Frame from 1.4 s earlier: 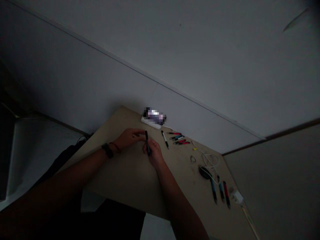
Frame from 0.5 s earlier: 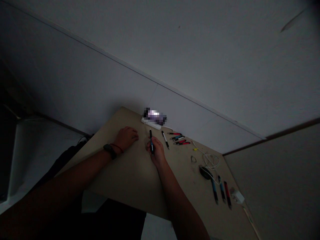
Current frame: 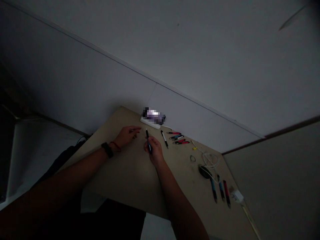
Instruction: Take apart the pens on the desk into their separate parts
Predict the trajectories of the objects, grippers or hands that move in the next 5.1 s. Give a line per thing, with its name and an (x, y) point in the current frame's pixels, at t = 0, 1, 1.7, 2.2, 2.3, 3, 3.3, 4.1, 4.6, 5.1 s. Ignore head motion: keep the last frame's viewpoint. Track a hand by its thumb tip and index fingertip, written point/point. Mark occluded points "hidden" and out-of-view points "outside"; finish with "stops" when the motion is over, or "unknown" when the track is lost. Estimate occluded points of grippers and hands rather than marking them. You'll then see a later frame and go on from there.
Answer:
right hand: (149, 138)/(147, 139) (143, 140)/(142, 142) (141, 142)/(144, 141) (144, 140)/(143, 142) (145, 139)/(143, 144) (145, 139)/(141, 144) (143, 140)/(145, 143) (144, 139)/(142, 144) stops

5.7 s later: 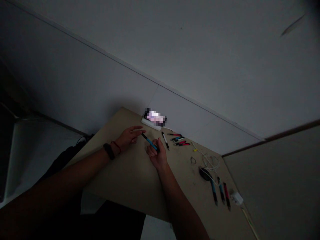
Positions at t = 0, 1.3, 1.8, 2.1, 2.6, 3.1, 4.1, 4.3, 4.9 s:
blue pen with black grip: (150, 143) (175, 138) stops
left hand: (143, 132)/(143, 128) (144, 147)/(146, 147) (144, 148)/(144, 148) stops
right hand: (160, 138)/(154, 145) (169, 137)/(174, 133) unknown

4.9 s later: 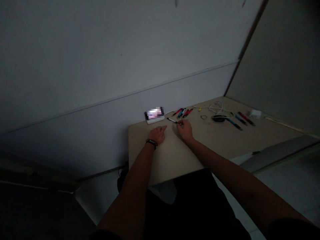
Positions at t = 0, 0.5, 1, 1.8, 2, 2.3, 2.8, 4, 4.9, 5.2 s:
white pen: (173, 121) (171, 120) (173, 120) (171, 118) (164, 123) (165, 132) (164, 127) stops
left hand: (163, 135)/(166, 127) (164, 135)/(168, 126) (163, 135)/(169, 125) (161, 135)/(167, 125) (164, 134)/(170, 127) (165, 134)/(167, 128) (165, 127)/(164, 125) stops
right hand: (177, 125)/(177, 124) (172, 129)/(174, 125) (175, 128)/(175, 125) (175, 131)/(173, 123) (173, 134)/(168, 127) (170, 134)/(166, 135) (167, 120)/(169, 123) (169, 118)/(173, 128) stops

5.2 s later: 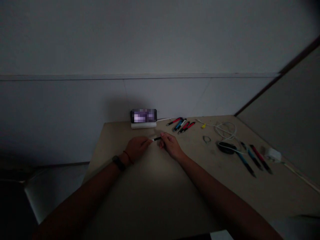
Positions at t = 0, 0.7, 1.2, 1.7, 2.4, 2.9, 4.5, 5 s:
right hand: (161, 133)/(162, 144) (159, 135)/(161, 143) (158, 136)/(159, 141) (159, 136)/(158, 136) (161, 139)/(160, 139) (161, 139)/(158, 136) (159, 137)/(162, 151) unknown

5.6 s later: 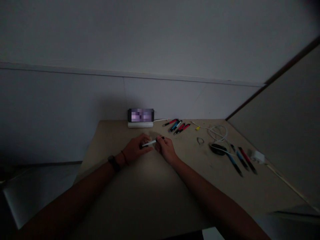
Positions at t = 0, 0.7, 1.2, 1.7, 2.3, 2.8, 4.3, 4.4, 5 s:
white pen: (150, 143) (150, 140) (148, 142) (147, 142) (148, 141) (148, 141) (145, 138) stops
left hand: (153, 148)/(150, 142) (150, 142)/(149, 140) (149, 143)/(149, 143) (151, 145)/(151, 141) (150, 144)/(151, 143) (150, 144)/(151, 143) (146, 140)/(145, 142) stops
right hand: (157, 136)/(159, 148) (153, 138)/(156, 146) (150, 139)/(152, 145) (152, 137)/(155, 146) (152, 137)/(155, 147) (152, 137)/(155, 147) (161, 135)/(163, 137) (162, 136)/(164, 138) (161, 135)/(162, 137)

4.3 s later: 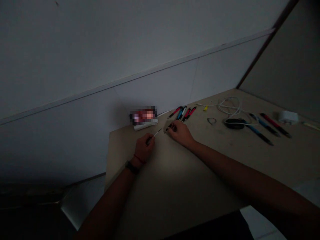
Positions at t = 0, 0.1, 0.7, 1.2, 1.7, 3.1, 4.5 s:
black pen grip section: (171, 126) (173, 127) (169, 126) (167, 126) stops
right hand: (169, 129)/(171, 130) (170, 130)/(172, 131) (168, 129)/(170, 131) (168, 130)/(166, 129) (164, 131)/(164, 134) stops

